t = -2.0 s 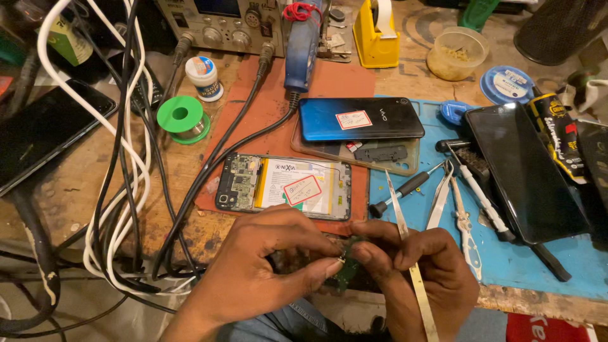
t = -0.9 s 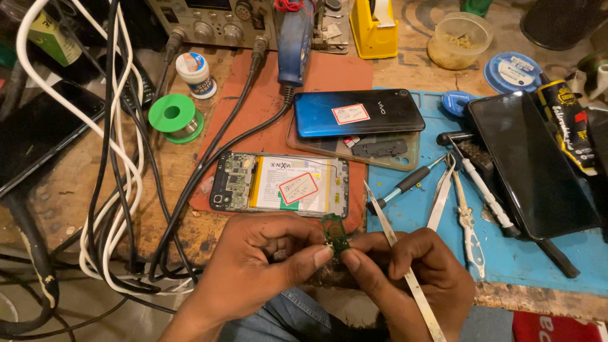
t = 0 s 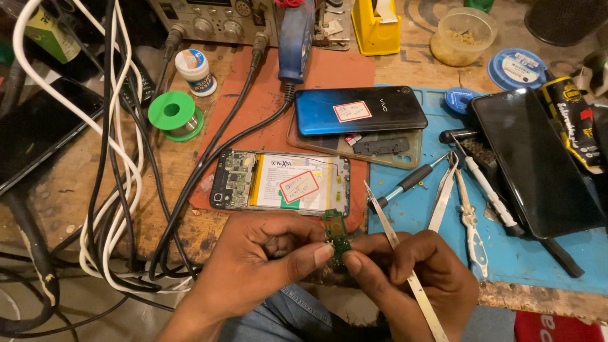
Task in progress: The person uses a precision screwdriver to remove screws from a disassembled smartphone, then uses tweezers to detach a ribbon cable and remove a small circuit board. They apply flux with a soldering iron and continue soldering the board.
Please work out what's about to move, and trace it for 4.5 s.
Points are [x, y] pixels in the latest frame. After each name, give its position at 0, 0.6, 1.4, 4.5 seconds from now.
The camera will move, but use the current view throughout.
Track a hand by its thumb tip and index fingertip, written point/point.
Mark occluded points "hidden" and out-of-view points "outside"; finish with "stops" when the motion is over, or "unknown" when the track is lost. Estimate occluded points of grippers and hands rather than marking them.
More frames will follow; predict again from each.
small green circuit board: [336, 237] [319, 230] [351, 241] [350, 247]
long straight metal tweezers: [404, 258] [451, 242] [436, 173] [436, 173]
left hand: [320, 255]/[326, 251] [306, 247]/[299, 238] [327, 249]/[339, 224] unknown
right hand: [360, 259]/[396, 271] [448, 284]/[441, 246] [405, 246]/[433, 224] [383, 271]/[463, 242]

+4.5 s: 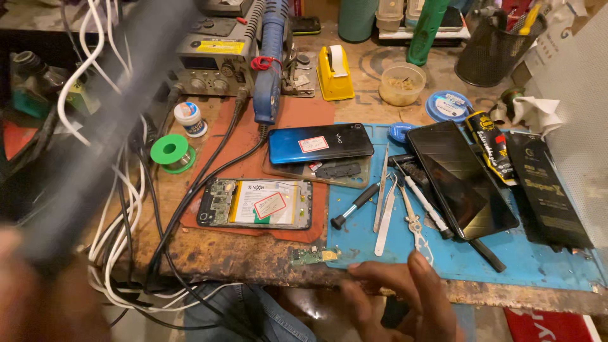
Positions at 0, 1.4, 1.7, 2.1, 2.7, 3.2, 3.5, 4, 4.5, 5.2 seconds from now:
black-handled soldering iron: hidden [511, 336] [424, 285] [406, 296] [453, 319] [421, 232] [424, 233] [430, 293] [403, 296] [425, 305]
right hand: [348, 277]/[403, 243] outside/[530, 329] [403, 256]/[425, 236] [380, 279]/[380, 258] [423, 263]/[420, 245] [428, 271]/[424, 242] [436, 280]/[426, 243] [448, 309]/[411, 252] [379, 281]/[394, 251] [388, 293]/[393, 270]

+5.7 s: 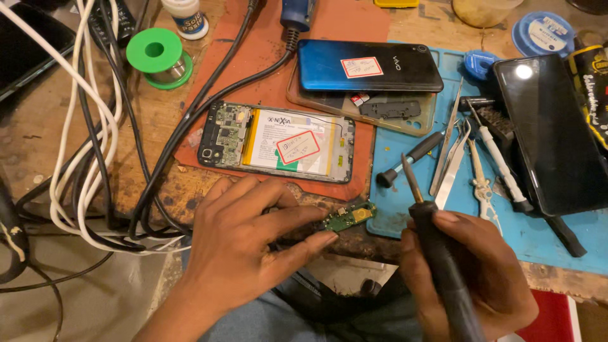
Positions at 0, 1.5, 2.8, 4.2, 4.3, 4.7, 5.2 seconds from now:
black-handled soldering iron: [442, 261] [427, 283] [424, 284] stops
right hand: [412, 238]/[441, 215] [388, 261]/[410, 243] [371, 261]/[390, 241] stops

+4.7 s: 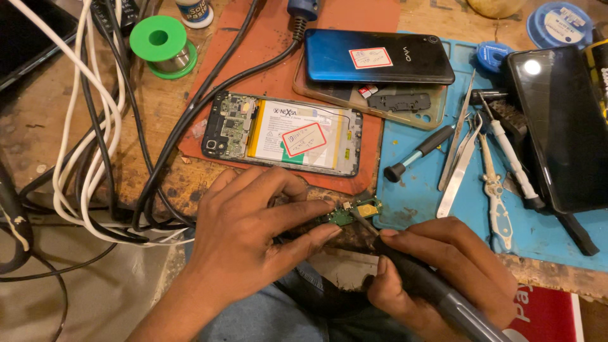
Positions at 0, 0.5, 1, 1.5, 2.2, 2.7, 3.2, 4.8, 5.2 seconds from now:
black-handled soldering iron: [427, 281] [427, 281] [425, 283] [451, 284] [512, 278] [544, 274] [523, 277] [579, 269] [494, 259]
clear plastic tub of yellow flux: [495, 7] [495, 7] [495, 7] [495, 7] [495, 7] [495, 7] [495, 7] hidden [406, 66]
right hand: [372, 258]/[394, 235] [372, 257]/[393, 234] [370, 254]/[392, 233] [411, 248]/[432, 235] [531, 262]/[524, 271] [582, 255]/[546, 256] [541, 265]/[522, 259] outside [483, 278]/[490, 233]

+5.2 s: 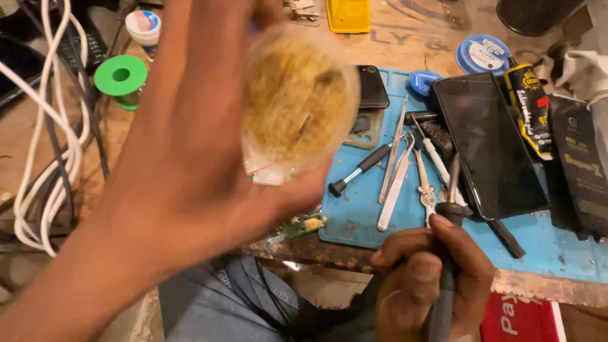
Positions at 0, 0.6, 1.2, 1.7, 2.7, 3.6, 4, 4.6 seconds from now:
black-handled soldering iron: [445, 266] [339, 292] [318, 322] [315, 330] [336, 316] [329, 326] [327, 319] [410, 274]
clear plastic tub of yellow flux: [295, 100] [258, 259] [261, 268] [273, 282] [276, 293] [271, 281] [271, 288] [222, 234]
left hand: [335, 139]/outside [284, 295]/[244, 209] [286, 307]/[249, 222] [296, 329]/[256, 234] [298, 336]/[263, 242] [290, 326]/[253, 230] [294, 332]/[257, 239] [259, 272]/[198, 178]
right hand: [432, 284]/[443, 241] [330, 290]/[337, 270] [314, 321]/[323, 299] outside/[319, 316] [331, 311]/[339, 292] [316, 335]/[327, 308] [320, 319]/[328, 297] [392, 257]/[401, 237]

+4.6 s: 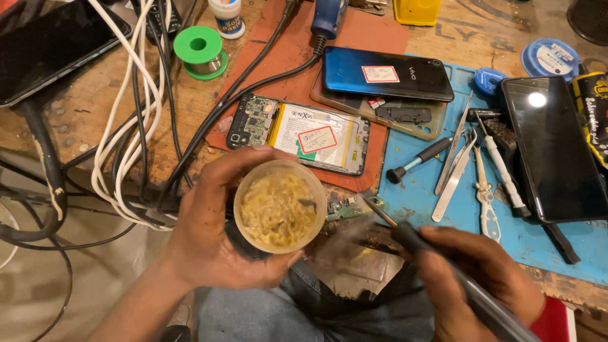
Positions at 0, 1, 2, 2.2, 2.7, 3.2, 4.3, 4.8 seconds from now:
black-handled soldering iron: [447, 271] [457, 265] [473, 274] [449, 269] [440, 267] [365, 286] [436, 266] [435, 265]
clear plastic tub of yellow flux: [279, 207] [296, 217] [307, 230] stops
left hand: [301, 250]/[262, 151] [312, 257]/[289, 162] [308, 270]/[305, 185] stops
right hand: [430, 252]/[439, 234] [452, 246]/[452, 228] [420, 256]/[434, 235] [399, 254]/[415, 233] [390, 247]/[407, 226] [340, 281]/[356, 255] [391, 251]/[406, 227] [391, 249]/[404, 226]

